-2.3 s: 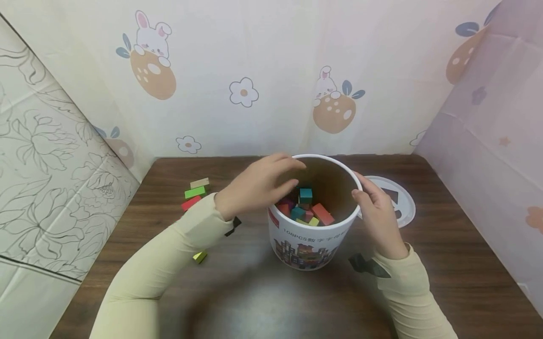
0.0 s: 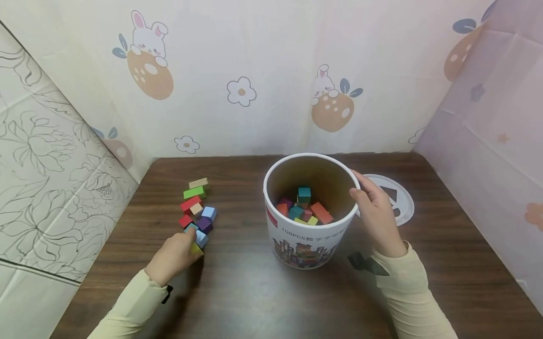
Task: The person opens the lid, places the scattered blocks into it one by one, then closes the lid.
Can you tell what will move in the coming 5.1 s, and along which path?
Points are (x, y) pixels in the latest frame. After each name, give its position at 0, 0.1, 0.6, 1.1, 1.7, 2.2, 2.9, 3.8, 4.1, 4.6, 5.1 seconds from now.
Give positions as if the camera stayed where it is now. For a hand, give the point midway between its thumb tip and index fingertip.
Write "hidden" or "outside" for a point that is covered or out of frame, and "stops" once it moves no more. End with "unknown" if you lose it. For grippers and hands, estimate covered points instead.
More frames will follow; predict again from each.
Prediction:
yellow-green wooden block: (196, 250) (196, 248) (198, 227) (215, 195) (269, 171) (314, 172) (320, 183) (315, 220) stops
left hand: (203, 250) (202, 248) (206, 227) (223, 195) (279, 171) (327, 173) (337, 185) (336, 189) (323, 179) (267, 168) (219, 197)

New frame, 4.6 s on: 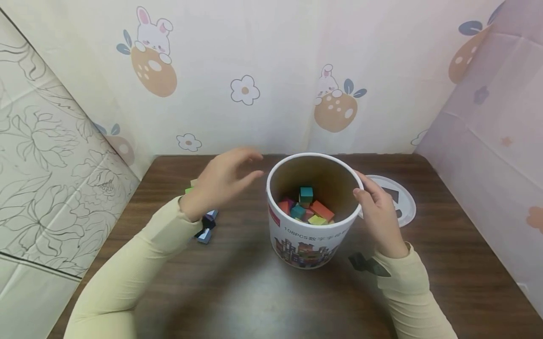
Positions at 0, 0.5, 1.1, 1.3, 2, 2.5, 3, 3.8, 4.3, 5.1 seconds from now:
light blue wooden block: (204, 236) (204, 236) (204, 236) (204, 236) (205, 233) (206, 236) (206, 236) (215, 211) (236, 179) (311, 171)
left hand: (270, 167) (222, 195) (211, 227) (212, 229) (213, 232) (215, 235) (215, 235) (226, 208) (245, 179) (326, 171)

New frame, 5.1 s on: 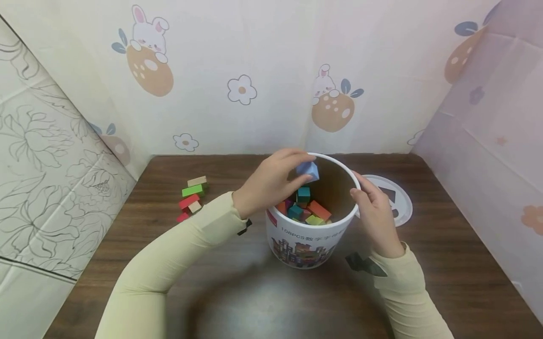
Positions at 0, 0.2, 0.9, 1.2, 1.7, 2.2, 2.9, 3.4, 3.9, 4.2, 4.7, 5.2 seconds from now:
light blue wooden block: (308, 171) (318, 174) (319, 196) (307, 215) stops
teal wooden block: (193, 229) (193, 229) (193, 229) (193, 229) (193, 229) (193, 229) (193, 229) (193, 229) (195, 228) (195, 227) (192, 210) (218, 194)
left hand: (322, 171) (334, 173) (340, 186) (338, 188) (324, 185) (267, 180) (209, 207) (205, 229) (205, 229) (203, 229) (205, 211) (229, 193)

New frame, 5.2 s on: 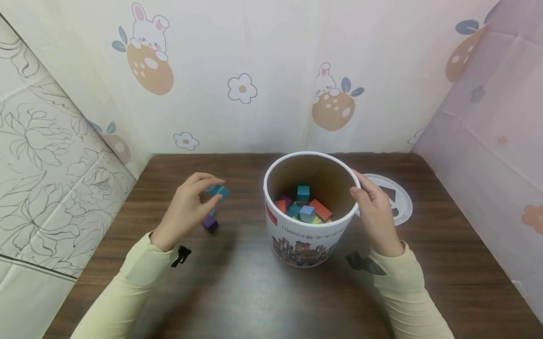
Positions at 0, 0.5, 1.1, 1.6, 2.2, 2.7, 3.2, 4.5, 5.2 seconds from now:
teal wooden block: (218, 192) (261, 167) (314, 161) (323, 177) hidden hidden hidden hidden hidden
left hand: (230, 191) (273, 168) (329, 163) (339, 180) (335, 179) (301, 168) (240, 185) (220, 224) (221, 222)

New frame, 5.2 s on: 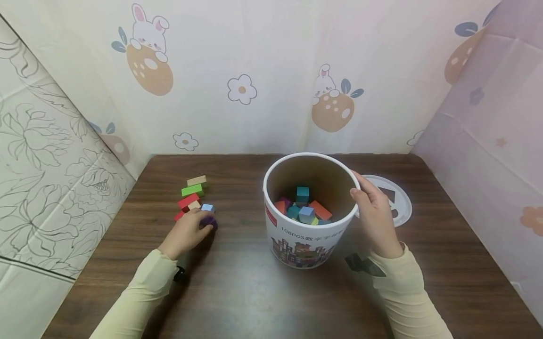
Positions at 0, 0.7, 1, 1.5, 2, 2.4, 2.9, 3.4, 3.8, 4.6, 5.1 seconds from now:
purple wooden block: (209, 222) (223, 201) (235, 185) (272, 168) (312, 169) (321, 172) (316, 203) stops
left hand: (220, 223) (236, 199) (247, 183) (285, 166) (328, 169) (336, 173) (334, 173) (332, 173) (303, 163) (214, 188) (196, 212)

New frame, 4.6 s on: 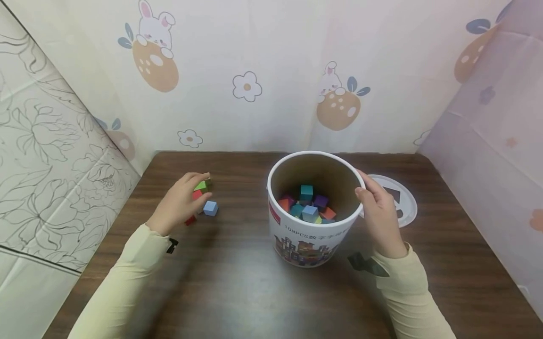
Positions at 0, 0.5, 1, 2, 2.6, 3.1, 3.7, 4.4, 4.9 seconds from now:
small red wooden block: (190, 220) (190, 220) (186, 216) (196, 199) (227, 173) (264, 159) (311, 168) (323, 177) (320, 213)
left hand: (218, 185) (200, 209) (197, 217) (209, 197) (241, 170) (278, 158) (328, 168) (341, 181) (340, 180)

